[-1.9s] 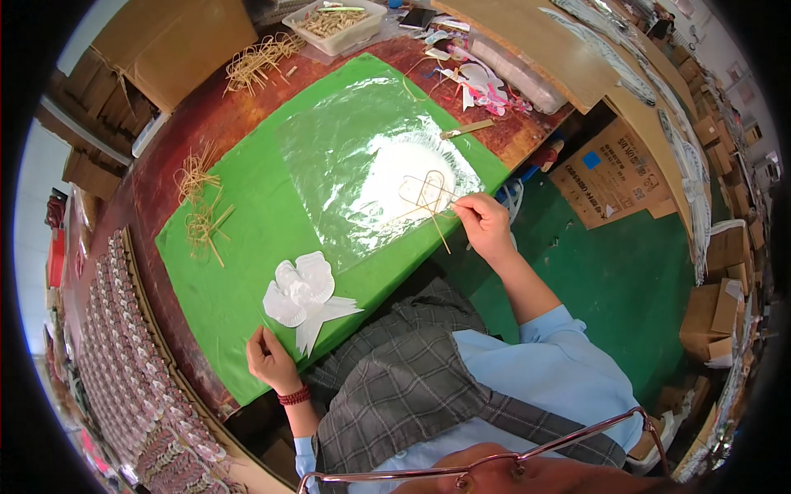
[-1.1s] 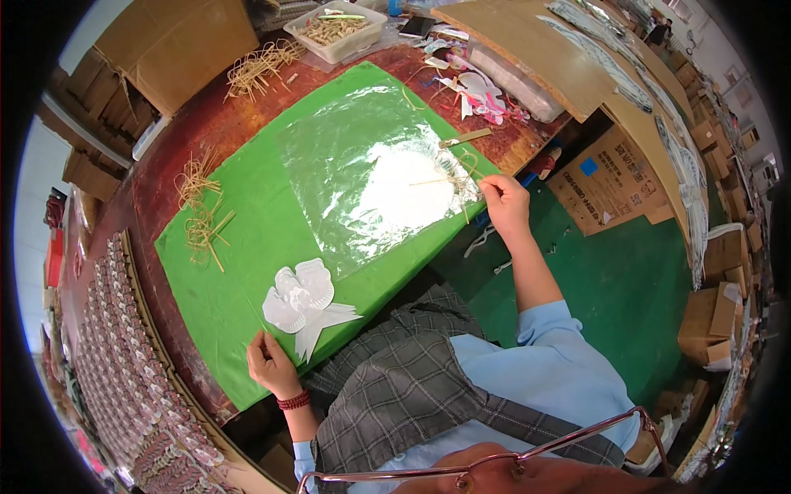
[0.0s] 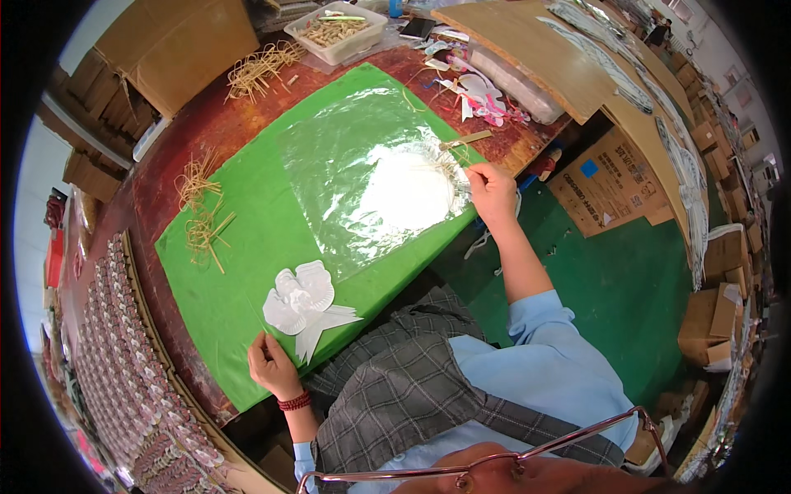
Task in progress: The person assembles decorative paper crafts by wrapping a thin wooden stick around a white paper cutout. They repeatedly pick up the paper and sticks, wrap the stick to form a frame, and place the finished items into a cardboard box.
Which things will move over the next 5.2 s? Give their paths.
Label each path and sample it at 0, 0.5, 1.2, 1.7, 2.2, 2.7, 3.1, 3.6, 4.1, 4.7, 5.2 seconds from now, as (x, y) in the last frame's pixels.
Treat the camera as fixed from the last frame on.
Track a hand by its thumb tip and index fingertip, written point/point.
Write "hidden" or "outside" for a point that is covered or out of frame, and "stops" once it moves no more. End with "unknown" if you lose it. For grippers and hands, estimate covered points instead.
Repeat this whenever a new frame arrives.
thin bamboo kite frame: (442, 168) (444, 158) (448, 150) (307, 294) (308, 307) (307, 305) (294, 318) (308, 255) (295, 325) stops
white bird-shaped paper cutout with printed front: (303, 305) (303, 305) (303, 305) (303, 305) (303, 305) (303, 305) (293, 322) (304, 262) (296, 327) stops
left hand: (267, 336)/(263, 333) (268, 336)/(263, 333) (267, 336)/(264, 333) (277, 337)/(258, 322) (292, 329)/(288, 324) (285, 325)/(282, 322) (246, 343)/(244, 322) (265, 334)/(273, 310) (251, 334)/(276, 300) unknown
right hand: (470, 172)/(472, 172) (471, 168)/(472, 168) (474, 159)/(475, 159) (335, 272)/(331, 271) (330, 288)/(327, 286) (329, 287)/(326, 284) (322, 296)/(317, 294) (344, 240)/(340, 236) (321, 302)/(314, 300) stops

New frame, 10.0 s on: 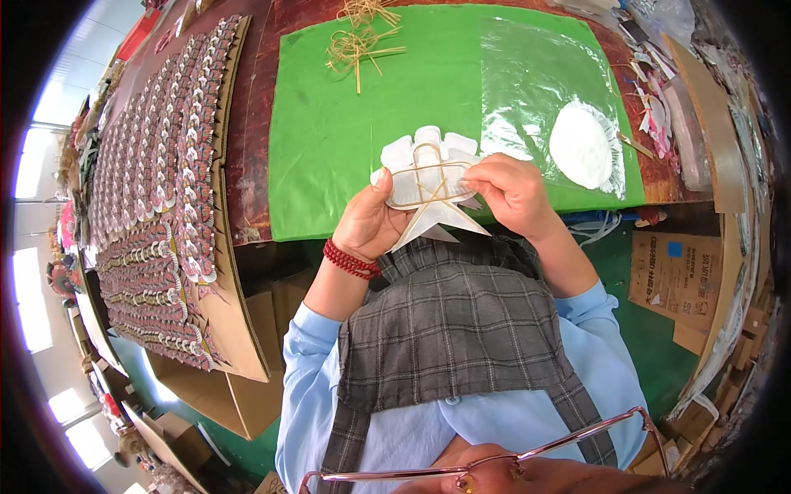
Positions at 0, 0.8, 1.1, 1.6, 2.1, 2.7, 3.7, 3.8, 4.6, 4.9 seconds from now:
thin bamboo kite frame: (429, 183) (428, 183) (426, 184) (427, 186) (426, 186) (426, 185) (440, 155) (441, 148) (366, 148) (299, 155)
white bird-shaped paper cutout with printed front: (429, 186) (428, 187) (426, 188) (427, 189) (426, 190) (426, 188) (440, 158) (442, 151) (367, 148) (299, 155)
left hand: (384, 165)/(420, 154) (382, 166)/(420, 157) (381, 168)/(418, 156) (382, 168)/(420, 155) (382, 169)/(419, 155) (379, 168)/(420, 156) (353, 180)/(420, 178) (354, 199)/(403, 199) (333, 175)/(345, 180) (310, 190)/(322, 192)
right hand: (472, 180)/(470, 176) (474, 182)/(470, 179) (473, 184)/(470, 181) (470, 183)/(469, 179) (470, 186)/(470, 180) (468, 180)/(469, 176) (485, 162)/(486, 155) (486, 155)/(488, 150) (425, 165)/(420, 150) (326, 183)/(327, 179)

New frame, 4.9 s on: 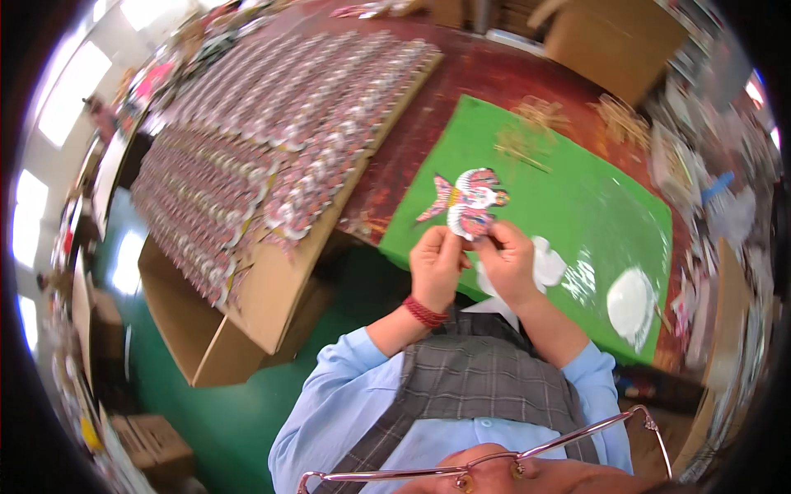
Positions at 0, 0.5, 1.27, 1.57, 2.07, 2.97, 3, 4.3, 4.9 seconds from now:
thin bamboo kite frame: (471, 203) (299, 223) (285, 232) stops
white bird-shaped paper cutout with printed front: (471, 203) (299, 223) (285, 232) stops
thin bamboo kite frame: (519, 147) (519, 147) (519, 147) (519, 147) (519, 147) (567, 177) (572, 181) (625, 319) (635, 322)
left hand: (456, 231)/(463, 239) (390, 271)/(399, 270) (385, 272)/(395, 279) (406, 265)/(409, 270) (509, 281)/(513, 243) (519, 214)/(518, 193) (524, 204)/(521, 184) (481, 251)/(480, 243) (483, 253)/(481, 244)
right hand: (476, 235)/(478, 233) (351, 223)/(345, 225) (319, 240)/(328, 240) (409, 198)/(418, 202) (574, 179)/(574, 182) (580, 179)/(582, 176) (583, 187)/(585, 183) (623, 340)/(625, 340) (634, 346)/(635, 346)

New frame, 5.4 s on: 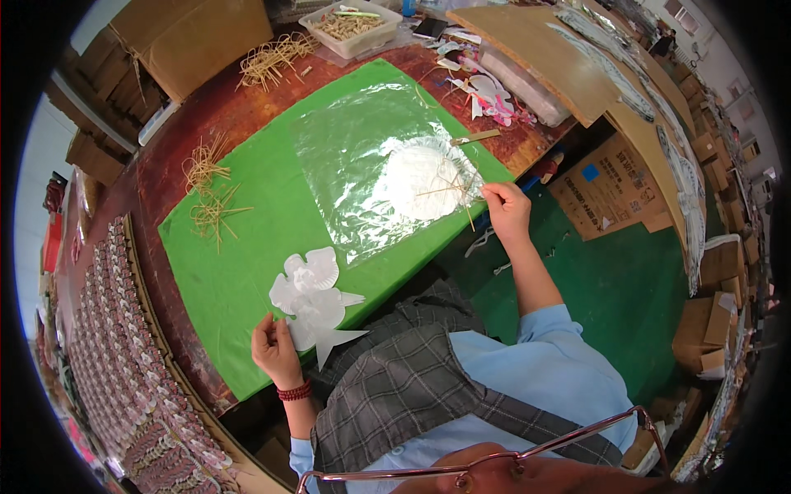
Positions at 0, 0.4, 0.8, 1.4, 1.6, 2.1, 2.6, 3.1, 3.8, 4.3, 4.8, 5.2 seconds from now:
thin bamboo kite frame: (454, 183) (446, 158) (438, 153) (312, 290) (314, 320) (318, 323) (299, 311) (299, 319) (299, 320) (297, 315) (286, 291) (298, 282)
white bird-shaped paper cutout: (318, 319) (318, 319) (318, 319) (318, 319) (318, 319) (318, 319) (302, 313) (303, 321) (301, 322) (300, 317) (289, 294) (302, 284)
left hand: (281, 321)/(272, 316) (281, 320)/(272, 314) (281, 322)/(274, 316) (274, 331)/(266, 320) (293, 341)/(283, 330) (298, 341)/(294, 338) (252, 338)/(250, 322) (258, 328)/(285, 302) (262, 328)/(286, 303) (242, 334)/(280, 299) (301, 357)/(339, 298) (293, 354)/(302, 322)
right hand: (487, 189)/(488, 188) (475, 165)/(477, 163) (471, 164)/(471, 160) (342, 284)/(338, 280) (337, 305)/(334, 301) (343, 308)/(339, 308) (328, 290)/(325, 289) (330, 301)/(321, 301) (331, 302)/(323, 301) (327, 294)/(320, 290) (322, 280)/(318, 275) (338, 265)/(333, 260)

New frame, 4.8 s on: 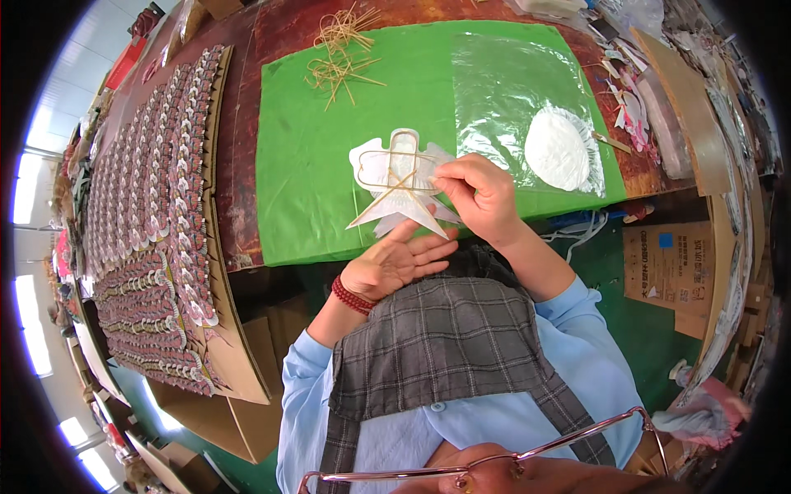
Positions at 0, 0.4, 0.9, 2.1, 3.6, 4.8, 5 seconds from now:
thin bamboo kite frame: (399, 172) (421, 169) (416, 173) (397, 208) (396, 209) (399, 168) (379, 182)
white bird-shaped paper cutout: (399, 177) (420, 174) (416, 178) (397, 211) (396, 212) (399, 171) (379, 181)
left hand: (384, 244)/(436, 209) (366, 239)/(390, 213) (348, 228)/(374, 222) (360, 214)/(381, 183) (350, 208)/(384, 184) (353, 248)/(372, 255) (329, 205)/(351, 221)
right hand: (439, 181)/(441, 173) (466, 175)/(467, 167) (461, 180)/(463, 172) (437, 207)/(437, 200) (440, 203)/(439, 197) (441, 179)/(440, 174) (430, 198)/(423, 198)

